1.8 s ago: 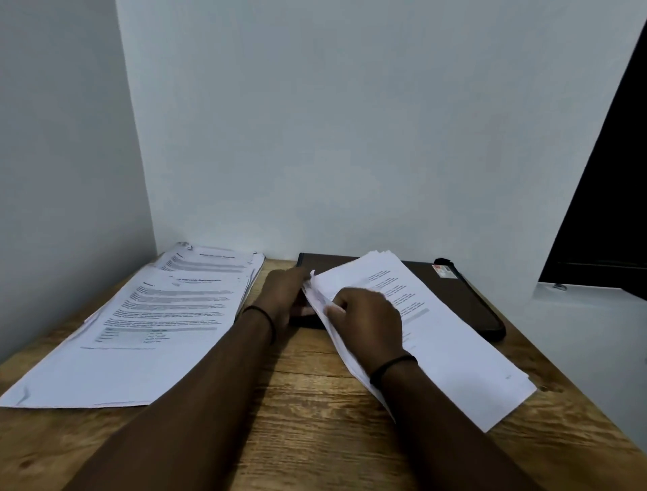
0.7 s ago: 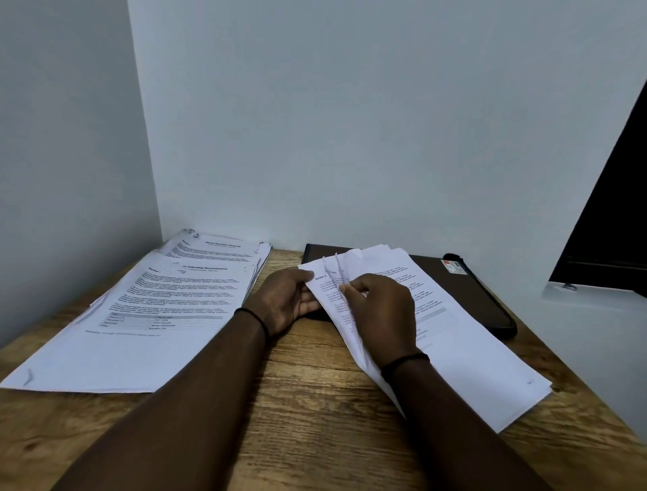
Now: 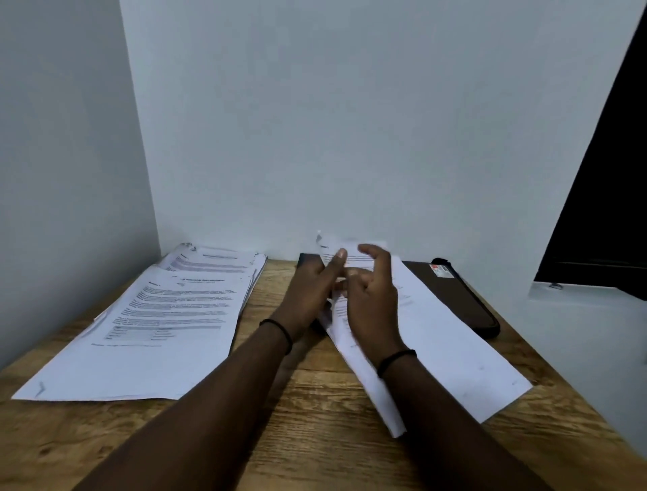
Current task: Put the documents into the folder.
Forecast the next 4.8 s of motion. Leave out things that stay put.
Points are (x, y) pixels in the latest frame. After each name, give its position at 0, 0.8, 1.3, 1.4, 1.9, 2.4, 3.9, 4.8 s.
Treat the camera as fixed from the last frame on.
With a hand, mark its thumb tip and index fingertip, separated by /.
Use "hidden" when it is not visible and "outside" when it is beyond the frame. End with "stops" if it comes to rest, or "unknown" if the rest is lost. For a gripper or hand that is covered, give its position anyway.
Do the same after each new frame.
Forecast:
stack of printed documents with title page: (160, 322) (135, 331) (141, 310) (133, 280) (197, 210) (236, 210) (171, 322) (163, 318)
loose pile of printed pages: (430, 339) (423, 328) (423, 328) (423, 328) (423, 328) (423, 328) (423, 328) (416, 329)
printed white sheet: (349, 294) (242, 315) (247, 305) (269, 277) (301, 192) (342, 158) hidden hidden
left hand: (342, 255)/(354, 275) (107, 326)/(63, 325) (115, 311)/(89, 309) (102, 282)/(66, 289) (135, 237)/(155, 227) (188, 225)/(187, 202) (153, 277)/(141, 276) (316, 282)/(325, 277)
right hand: (356, 275)/(356, 250) (284, 274)/(286, 285) (296, 267)/(297, 272) (316, 258)/(319, 250) (294, 239)/(282, 222) (304, 217)/(302, 189) (242, 297)/(244, 298) (341, 292)/(345, 306)

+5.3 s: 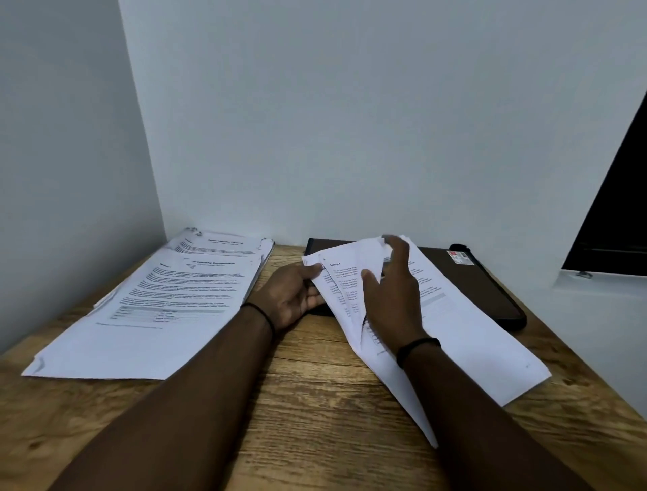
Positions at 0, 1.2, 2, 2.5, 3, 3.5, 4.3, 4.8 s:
loose pile of printed pages: (433, 322) (433, 323) (438, 325) (437, 325) (440, 325) (439, 326) (442, 328) (444, 330)
left hand: (323, 269)/(333, 266) (326, 270)/(335, 263) (326, 273)/(337, 262) (334, 275)/(343, 264) (331, 278)/(340, 264) (329, 269)/(340, 262) (329, 272)/(339, 262) (333, 276)/(320, 246)
right hand: (366, 270)/(374, 243) (366, 271)/(371, 252) (363, 267)/(364, 280) (367, 280)/(354, 251) (375, 267)/(378, 265) (356, 273)/(361, 292) (357, 272)/(360, 291) (367, 265)/(370, 280)

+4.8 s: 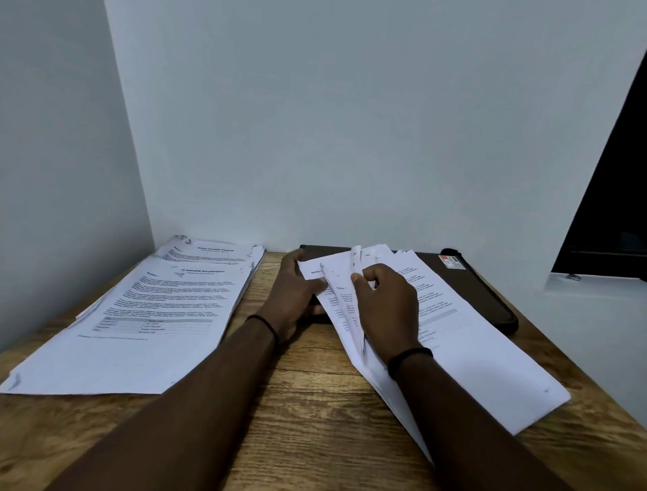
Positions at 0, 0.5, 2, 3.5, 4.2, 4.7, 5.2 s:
stack of printed documents with title page: (147, 318) (147, 318) (147, 318) (147, 318) (133, 330) (123, 247) (218, 207)
printed white sheet: hidden hidden (342, 300) (243, 197) (216, 254) (289, 226) (304, 174)
left hand: (324, 283)/(311, 252) (336, 260)/(337, 290) (332, 280)/(334, 291) (119, 39)/(140, 75) (105, 344)/(68, 331) (85, 244)/(28, 246) (169, 244)/(181, 234)
right hand: (358, 271)/(362, 286) (361, 277)/(352, 286) (370, 284)/(363, 261) (302, 199)/(324, 186) (264, 216)/(269, 222) (334, 210)/(338, 190) (300, 168)/(274, 184)

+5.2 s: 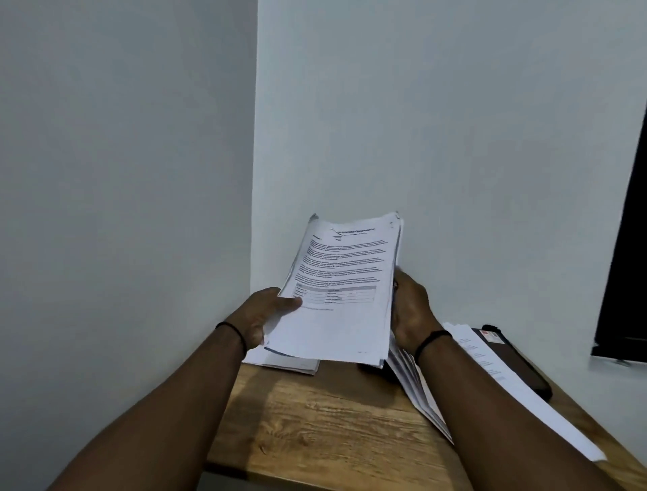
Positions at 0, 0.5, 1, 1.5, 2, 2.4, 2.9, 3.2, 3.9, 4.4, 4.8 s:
stack of printed documents with title page: (339, 289) (340, 279) (320, 313) (285, 360) (267, 357) stops
printed white sheet: (386, 271) (400, 238) hidden hidden hidden hidden hidden hidden hidden hidden hidden
left hand: (306, 308)/(304, 302) (317, 277)/(315, 265) (293, 313)/(291, 309) (270, 330)/(257, 325) (383, 341)/(380, 351) (382, 346)/(389, 340) (384, 344)/(391, 338) (385, 343)/(391, 338) (386, 341)/(391, 337) (388, 337)/(391, 336) (384, 325)/(392, 334)
right hand: (386, 268)/(370, 277) (378, 291)/(378, 278) (352, 328)/(356, 325) (330, 342)/(335, 345) (401, 346)/(423, 349) (423, 339)/(424, 348) (397, 343)/(402, 338) (420, 341)/(418, 326) (412, 344)/(407, 336) (422, 342)/(413, 324) (405, 340)/(405, 355)

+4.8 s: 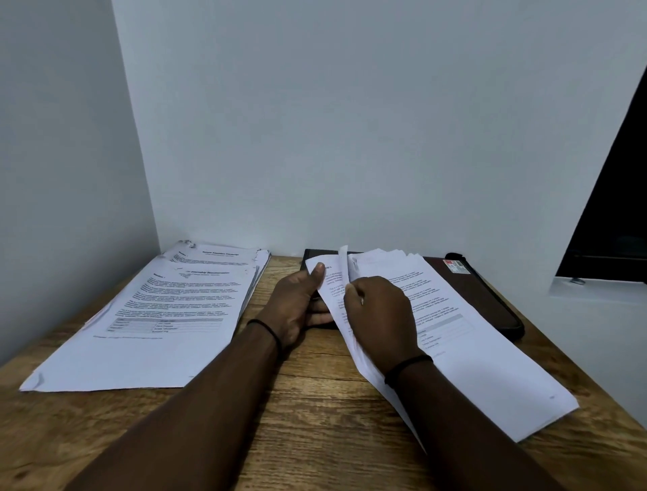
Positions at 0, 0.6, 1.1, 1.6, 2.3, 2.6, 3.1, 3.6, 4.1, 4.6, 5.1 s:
loose pile of printed pages: (440, 339) (440, 340) (437, 339) (443, 343) (449, 327) stops
printed white sheet: hidden hidden hidden (351, 297) (289, 219) (266, 201) (324, 205) (297, 234) (376, 139) hidden hidden
printed white sheet: hidden hidden hidden hidden hidden (154, 168) (169, 181) (191, 225) (294, 259) (322, 268) (277, 260)
left hand: (324, 265)/(336, 275) (319, 285)/(328, 275) (330, 267)/(336, 285) (333, 278)/(332, 292) (212, 131)/(210, 154) (150, 105)/(166, 132) (81, 93)/(87, 80) (174, 159)/(166, 153) (224, 174)/(203, 173) (279, 239)/(277, 233) (108, 311)/(70, 307)
right hand: (351, 284)/(351, 302) (352, 282)/(353, 294) (355, 280)/(353, 301) (372, 287)/(366, 265) (335, 208)/(372, 200) (325, 175)/(338, 195) (397, 193)/(380, 194) (345, 203)/(329, 195) (339, 216)/(338, 209) (372, 276)/(373, 262) (324, 256)/(323, 242)

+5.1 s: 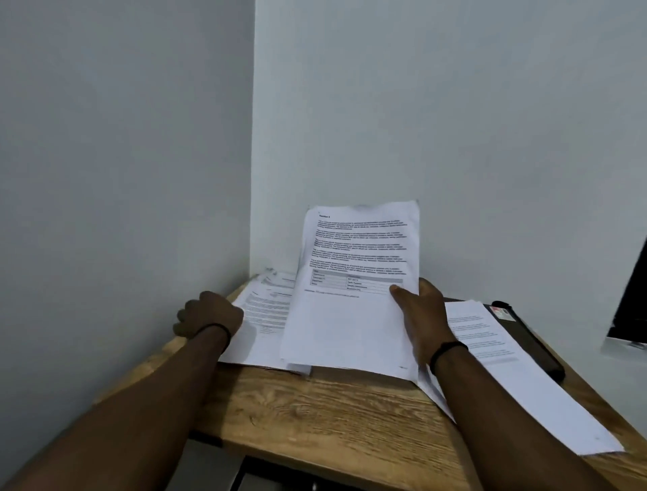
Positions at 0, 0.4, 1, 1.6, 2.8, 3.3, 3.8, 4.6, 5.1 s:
stack of printed documents with title page: (263, 326) (247, 329) (288, 242) (356, 252) (334, 283) (308, 296) (260, 326) stops
loose pile of printed pages: (495, 370) (495, 370) (495, 370) (495, 370) (495, 370) (495, 370) (495, 370) (490, 372) (457, 360)
printed white sheet: (356, 289) (336, 296) (400, 269) hidden hidden hidden hidden hidden hidden
left hand: (234, 313)/(209, 307) (231, 337)/(211, 326) (247, 251)/(231, 250) (305, 258)/(288, 258) (308, 266)/(308, 259) (273, 293)/(275, 291) (218, 313)/(212, 316) (380, 326)/(377, 340) (390, 296)/(396, 319)
right hand: (392, 289)/(391, 279) (369, 296)/(367, 286) (433, 278)/(438, 279) (421, 233)/(394, 238) (360, 277)/(367, 265) (338, 295)/(351, 292) (305, 320)/(311, 322) (412, 342)/(436, 327) (397, 328)/(397, 333)

